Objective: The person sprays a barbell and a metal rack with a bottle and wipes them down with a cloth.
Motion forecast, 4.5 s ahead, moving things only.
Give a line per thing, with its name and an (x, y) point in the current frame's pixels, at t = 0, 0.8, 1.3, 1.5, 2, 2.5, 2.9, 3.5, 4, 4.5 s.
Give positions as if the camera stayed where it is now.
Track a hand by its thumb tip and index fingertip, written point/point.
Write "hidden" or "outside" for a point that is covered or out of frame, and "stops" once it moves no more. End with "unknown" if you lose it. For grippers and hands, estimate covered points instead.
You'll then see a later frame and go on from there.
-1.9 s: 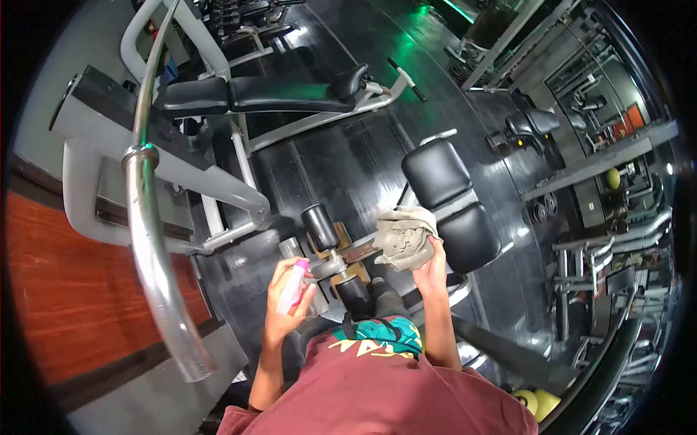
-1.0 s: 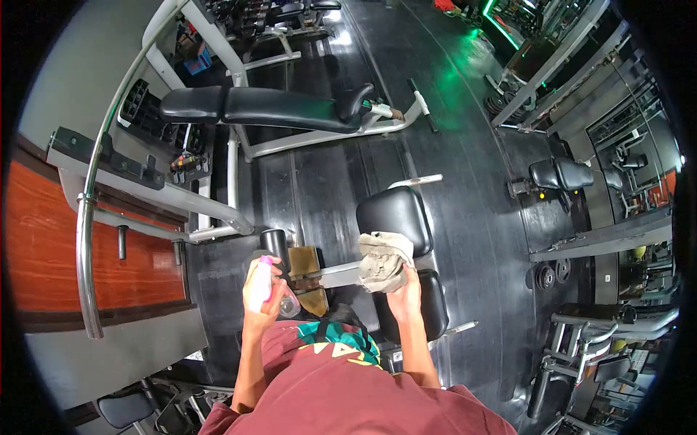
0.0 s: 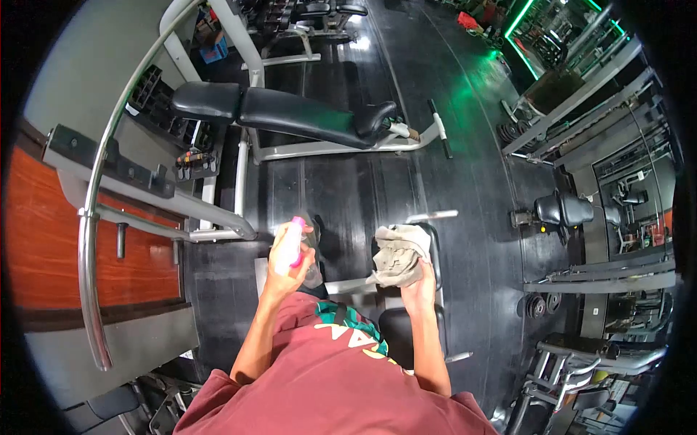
pink and white spray bottle: (293, 247) (262, 109) (234, 106) (230, 103) (207, 110) (182, 136) (139, 158) (88, 160) (139, 184) (166, 205)
off-white cloth: (399, 254) (321, 110) (286, 86) (281, 83) (243, 82) (232, 96) (221, 108) (167, 84) (57, 144) (79, 108)
left hand: (312, 253)/(310, 229) (272, 109)/(271, 102) (242, 105)/(240, 100) (238, 100)/(237, 95) (216, 101)/(210, 95) (187, 124)/(182, 121) (141, 144)/(119, 147) (88, 148)/(69, 146) (142, 168)/(132, 167) (172, 190)/(153, 189)
right hand: (423, 258)/(413, 246) (336, 106)/(331, 107) (302, 79)/(295, 82) (297, 75)/(289, 78) (258, 70)/(246, 75) (243, 80)/(231, 89) (230, 89)/(217, 101) (178, 64)/(167, 67) (83, 134)/(61, 157) (93, 97)/(83, 91)

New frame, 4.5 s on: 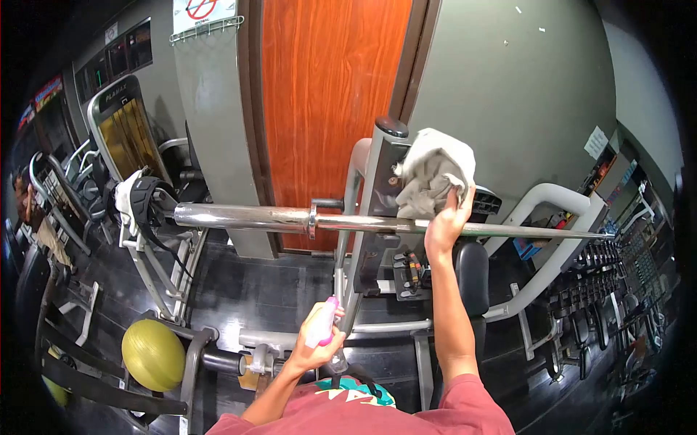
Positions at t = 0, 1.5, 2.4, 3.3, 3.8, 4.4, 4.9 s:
pink and white spray bottle: (325, 326) (297, 345) (299, 348) (302, 353) (297, 358) (299, 358) (305, 361)
off-white cloth: (433, 172) (323, 205) (326, 228) (322, 270) (320, 257) (364, 209) (400, 206)
left hand: (341, 331)/(342, 309) (313, 348)/(312, 334) (316, 351)/(314, 338) (319, 360)/(320, 344) (313, 364)/(314, 348) (315, 363)/(315, 348) (322, 366)/(323, 352)
right hand: (447, 191)/(454, 171) (322, 219)/(302, 196) (348, 271)/(336, 242) (334, 286)/(324, 266) (335, 247)/(324, 235) (350, 244)/(347, 223) (418, 233)/(413, 196)

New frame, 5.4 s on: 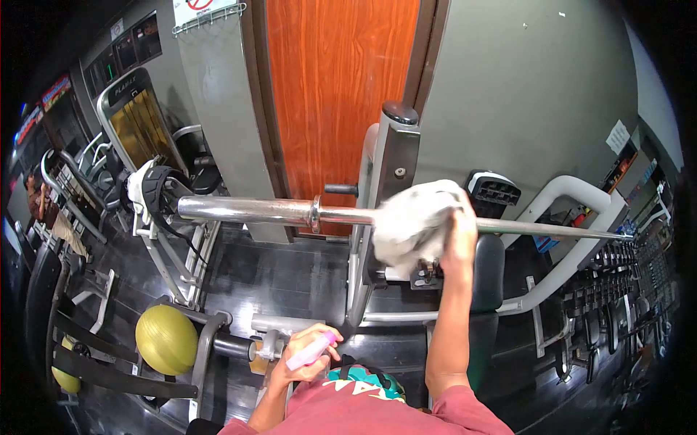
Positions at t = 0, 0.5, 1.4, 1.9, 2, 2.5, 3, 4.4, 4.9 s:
pink and white spray bottle: (311, 351) (335, 315) (335, 313) (324, 308) (320, 306) (313, 299) (320, 308) (314, 335) (315, 335)
off-white cloth: (414, 223) (402, 219) (451, 176) (419, 217) (435, 209) (474, 201) (417, 223) (440, 222) (369, 241)
left hand: (326, 356)/(333, 344) (354, 324)/(351, 301) (351, 315)/(349, 299) (341, 309)/(341, 291) (336, 309)/(335, 291) (330, 304)/(330, 288) (335, 313)/(337, 295) (331, 336)/(331, 324) (333, 337)/(333, 324)
right hand: (447, 210)/(443, 188) (429, 245)/(412, 217) (451, 206)/(453, 165) (444, 221)/(425, 203) (460, 209)/(447, 190) (502, 212)/(520, 180) (447, 219)/(438, 193) (457, 219)/(452, 198) (388, 237)/(381, 225)

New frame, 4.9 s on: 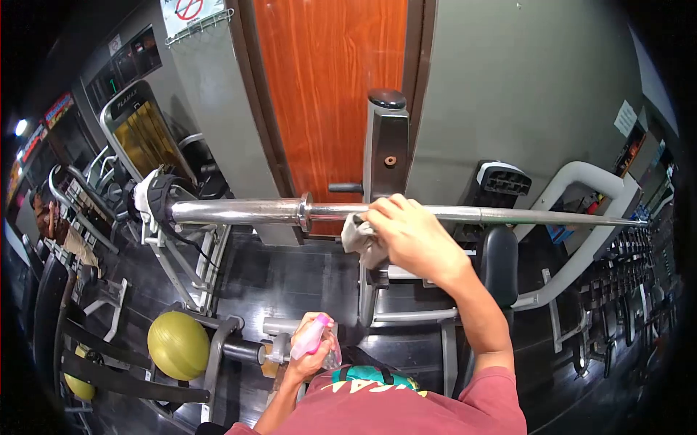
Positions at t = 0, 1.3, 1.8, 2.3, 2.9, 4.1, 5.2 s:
pink and white spray bottle: (313, 338) (313, 331) (320, 326) (309, 331) (316, 328) (321, 337) (305, 337)
off-white cloth: (362, 238) (374, 167) (429, 115) (369, 86) (359, 113) (407, 178) (367, 144)
left hand: (331, 341)/(331, 327) (329, 335)/(329, 321) (335, 326)/(335, 313) (325, 332)/(323, 319) (329, 330)/(329, 318) (338, 340)/(337, 325) (323, 341)/(320, 324)
right hand: (382, 233)/(374, 220) (405, 186)/(385, 172) (417, 125)/(445, 93) (386, 84)/(371, 71) (382, 98)/(365, 82) (417, 186)/(418, 173) (362, 157)/(359, 149)

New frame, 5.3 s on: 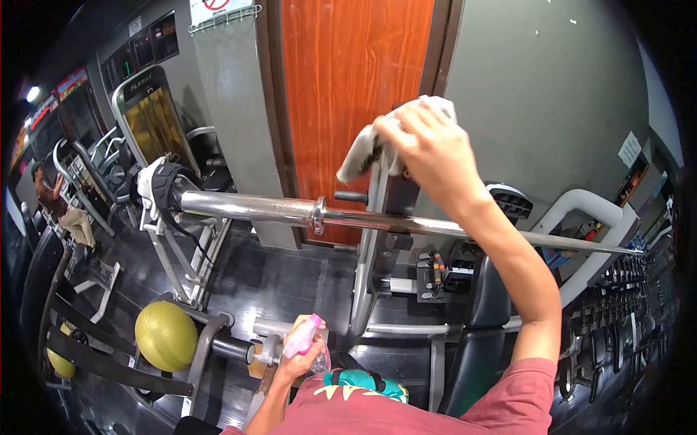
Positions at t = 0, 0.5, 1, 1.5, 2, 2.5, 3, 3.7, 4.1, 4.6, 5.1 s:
pink and white spray bottle: (304, 338) (314, 337) (310, 342) (314, 342) (306, 341) (306, 341) (303, 342) (301, 350) (315, 351) (307, 355) (309, 354)
off-white cloth: (381, 141) (391, 211) (388, 203) (389, 249) (419, 283) (383, 243) (385, 269) (411, 280) (370, 289) (369, 282) (416, 311)
left hand: (323, 343)/(321, 327) (333, 343)/(332, 327) (326, 347)/(327, 330) (330, 346)/(333, 332) (323, 345)/(324, 331) (323, 345)/(325, 329) (319, 347)/(319, 330) (318, 356)/(319, 340) (332, 355)/(335, 341) (325, 359)/(327, 345) (325, 360)/(327, 345)
right hand: (403, 140)/(393, 127) (428, 222)/(411, 202) (409, 213)/(391, 199) (413, 255)/(402, 234) (437, 278)/(434, 267) (381, 274)/(380, 256) (371, 283)/(369, 268) (432, 267)/(420, 263) (389, 286)/(384, 272) (381, 284)/(377, 273) (426, 306)/(418, 300)

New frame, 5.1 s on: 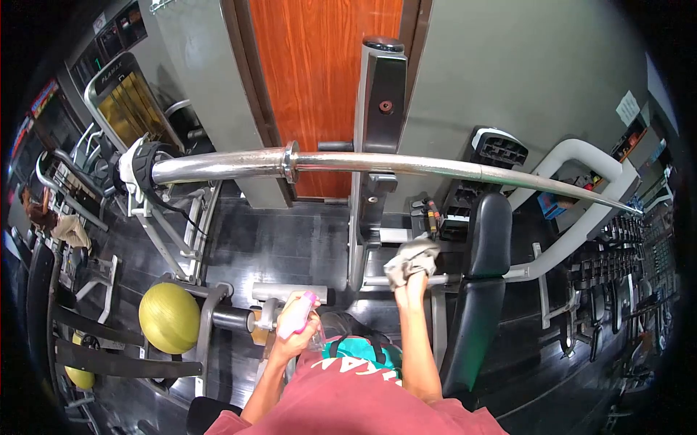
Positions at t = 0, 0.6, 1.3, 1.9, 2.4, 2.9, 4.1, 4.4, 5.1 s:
pink and white spray bottle: (298, 316) (292, 317) (299, 309) (298, 303) (302, 298) (301, 294) (316, 295) (314, 297) (300, 305)
off-white cloth: (412, 261) (368, 260) (351, 247) (416, 229) (360, 242) (397, 200) (376, 270) (370, 220) (353, 240)
left hand: (317, 321)/(317, 305) (310, 318)/(310, 303) (319, 311)/(319, 294) (315, 305)/(315, 288) (322, 301)/(323, 286) (318, 298)/(319, 281) (333, 300)/(335, 282) (330, 303)/(333, 285) (317, 309)/(318, 294)
right hand: (422, 256)/(412, 249) (381, 260)/(375, 249) (364, 247)/(355, 242) (404, 252)/(402, 244) (381, 235)/(370, 226) (380, 222)/(394, 203) (376, 287)/(379, 272) (359, 250)/(348, 238) (343, 264)/(344, 259)

